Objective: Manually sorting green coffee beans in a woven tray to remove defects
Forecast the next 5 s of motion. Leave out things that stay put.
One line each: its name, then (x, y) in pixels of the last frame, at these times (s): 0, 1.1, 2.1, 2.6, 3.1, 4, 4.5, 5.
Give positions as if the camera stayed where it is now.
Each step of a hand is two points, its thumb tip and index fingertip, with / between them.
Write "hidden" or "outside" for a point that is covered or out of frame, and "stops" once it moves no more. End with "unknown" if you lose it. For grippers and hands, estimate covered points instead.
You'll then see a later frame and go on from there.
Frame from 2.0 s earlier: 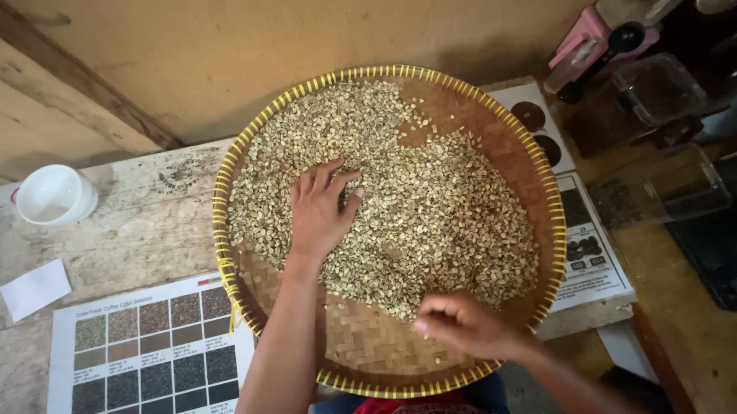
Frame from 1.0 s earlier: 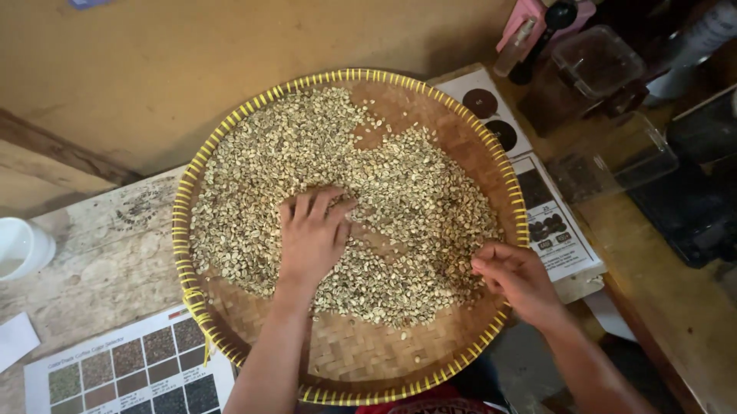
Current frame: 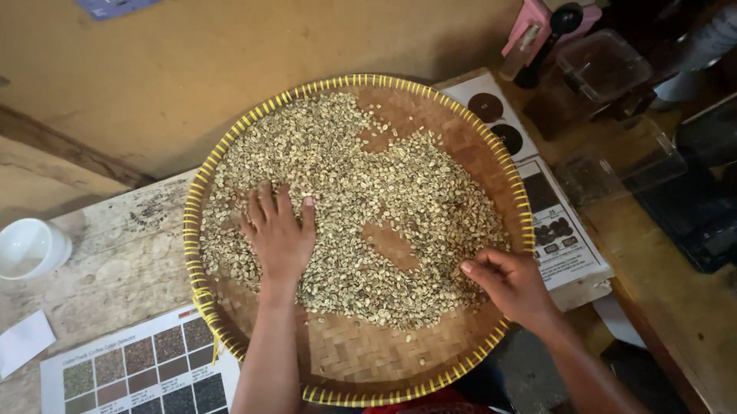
pile of green coffee beans: (349, 213) (352, 209) (352, 209) (364, 211) (342, 216) (354, 205) (346, 211) (368, 204)
left hand: (309, 200)/(288, 187) (314, 197)/(295, 180) (310, 200)/(292, 182) (284, 196)/(263, 179) (273, 197)/(290, 179) (200, 201)/(209, 184) (285, 187)/(258, 168) (405, 225)/(407, 192)
right hand: (467, 266)/(475, 283) (394, 236)/(391, 241) (623, 117)/(628, 132) (480, 210)/(480, 211) (305, 373)/(294, 340) (253, 245)/(264, 215) (361, 267)/(351, 247) (444, 220)/(440, 200)

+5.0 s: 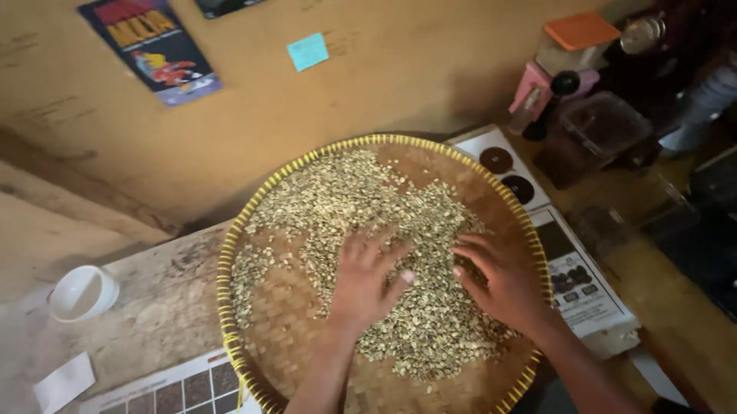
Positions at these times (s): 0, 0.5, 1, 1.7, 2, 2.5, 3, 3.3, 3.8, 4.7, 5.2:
pile of green coffee beans: (380, 253) (385, 252) (375, 260) (366, 259) (379, 251) (386, 261) (379, 254) (374, 255) stops
left hand: (415, 273)/(416, 241) (361, 276)/(372, 250) (321, 240)/(317, 228) (302, 229)/(295, 216) (254, 243)/(258, 245) (275, 235)/(269, 229) (401, 284)/(401, 266) (359, 266)/(358, 249) (347, 250)/(344, 236) (387, 290)/(391, 266) (354, 255)/(351, 241)
right hand: (454, 267)/(449, 248) (439, 316)/(438, 285) (403, 221)/(403, 191) (364, 313)/(346, 293) (294, 370)/(281, 339) (314, 258)/(307, 225) (403, 330)/(398, 310) (435, 281)/(423, 267) (424, 338)/(413, 333) (456, 311)/(451, 299) (440, 319)/(430, 298)

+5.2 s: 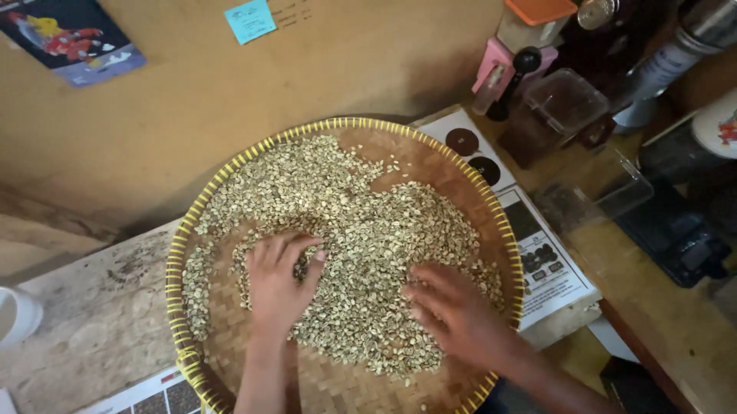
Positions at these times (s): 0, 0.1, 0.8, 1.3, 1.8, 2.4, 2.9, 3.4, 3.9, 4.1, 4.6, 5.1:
left hand: (322, 251)/(318, 236) (315, 249)/(311, 235) (277, 235)/(271, 225) (281, 232)/(276, 221) (279, 231)/(276, 219) (281, 228)/(277, 218) (277, 230)/(273, 220) (338, 265)/(333, 252) (295, 235)/(290, 221) stops
right hand: (416, 311)/(405, 289) (432, 272)/(436, 243) (344, 266)/(337, 256) (342, 286)/(347, 284) (337, 288)/(346, 287) (374, 240)/(370, 246) (342, 211)/(340, 191) (375, 271)/(368, 266) (362, 303)/(350, 301) (358, 284)/(361, 297) (389, 336)/(385, 347) (391, 337)/(389, 335)

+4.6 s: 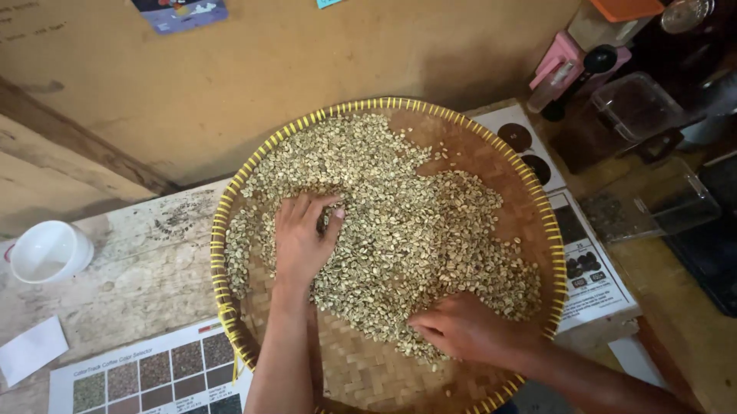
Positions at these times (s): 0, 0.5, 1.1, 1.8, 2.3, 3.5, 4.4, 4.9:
pile of green coffee beans: (378, 232) (377, 232) (376, 232) (371, 236) (382, 229) (384, 235) (388, 235) (393, 233)
left hand: (340, 209)/(336, 196) (340, 209)/(337, 195) (342, 209)/(341, 198) (340, 215)/(335, 201) (307, 206)/(305, 197) (287, 203)/(273, 186) (332, 211)/(336, 198) (243, 206)/(248, 189)
right hand: (421, 324)/(415, 333) (420, 325)/(417, 323) (416, 328)/(409, 302) (653, 197)/(632, 201) (393, 405)/(356, 384) (353, 249)/(355, 219) (387, 165)/(383, 138) (313, 254)/(299, 235)

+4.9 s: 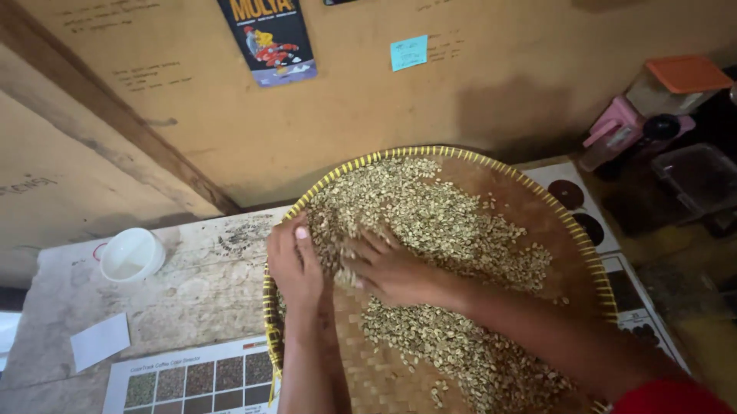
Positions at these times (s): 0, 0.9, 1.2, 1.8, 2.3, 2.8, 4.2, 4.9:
pile of green coffee beans: (432, 270) (421, 267) (417, 276) (418, 267) stops
left hand: (300, 231)/(306, 215) (270, 243)/(284, 220) (320, 238)/(329, 220) (429, 291)/(437, 273) (411, 267)/(413, 252) (421, 269)/(419, 246) stops
right hand: (356, 283)/(344, 263) (332, 326)/(328, 300) (427, 320)/(418, 305) (490, 338)/(479, 317) (478, 342)/(473, 340) (454, 349)/(453, 349) (443, 348)/(443, 347) (448, 347)/(450, 346)

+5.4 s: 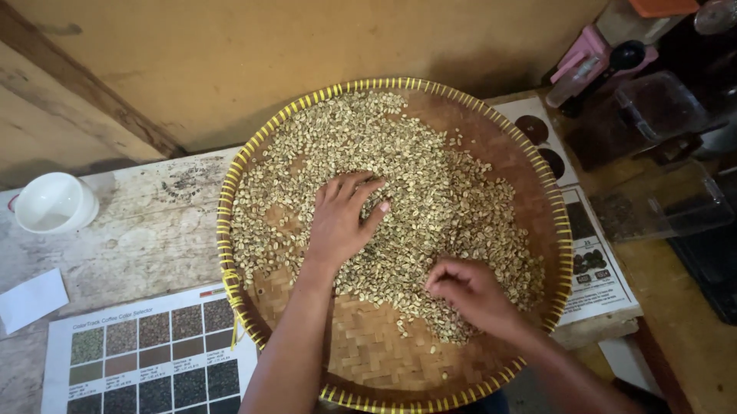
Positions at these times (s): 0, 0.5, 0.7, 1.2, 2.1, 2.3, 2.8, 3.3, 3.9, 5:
pile of green coffee beans: (386, 212) (386, 212) (384, 210) (385, 209) (393, 209) (393, 209) (393, 209) (393, 209) (391, 208) (403, 197)
left hand: (388, 206)/(384, 179) (386, 206)/(383, 180) (379, 199)/(378, 175) (352, 181)/(351, 164) (352, 179)/(349, 160) (352, 180)/(350, 161) (353, 191)/(349, 170) (349, 186)/(345, 168) (310, 175)/(310, 158) (220, 174)/(217, 156)
right hand: (434, 284)/(428, 292) (407, 298)/(396, 288) (413, 292)/(403, 276) (380, 296)/(354, 291) (354, 286)/(349, 287) (399, 270)/(394, 272) (577, 219)/(553, 231) (629, 194)/(617, 188) (395, 282)/(379, 272) (286, 295)/(280, 262)

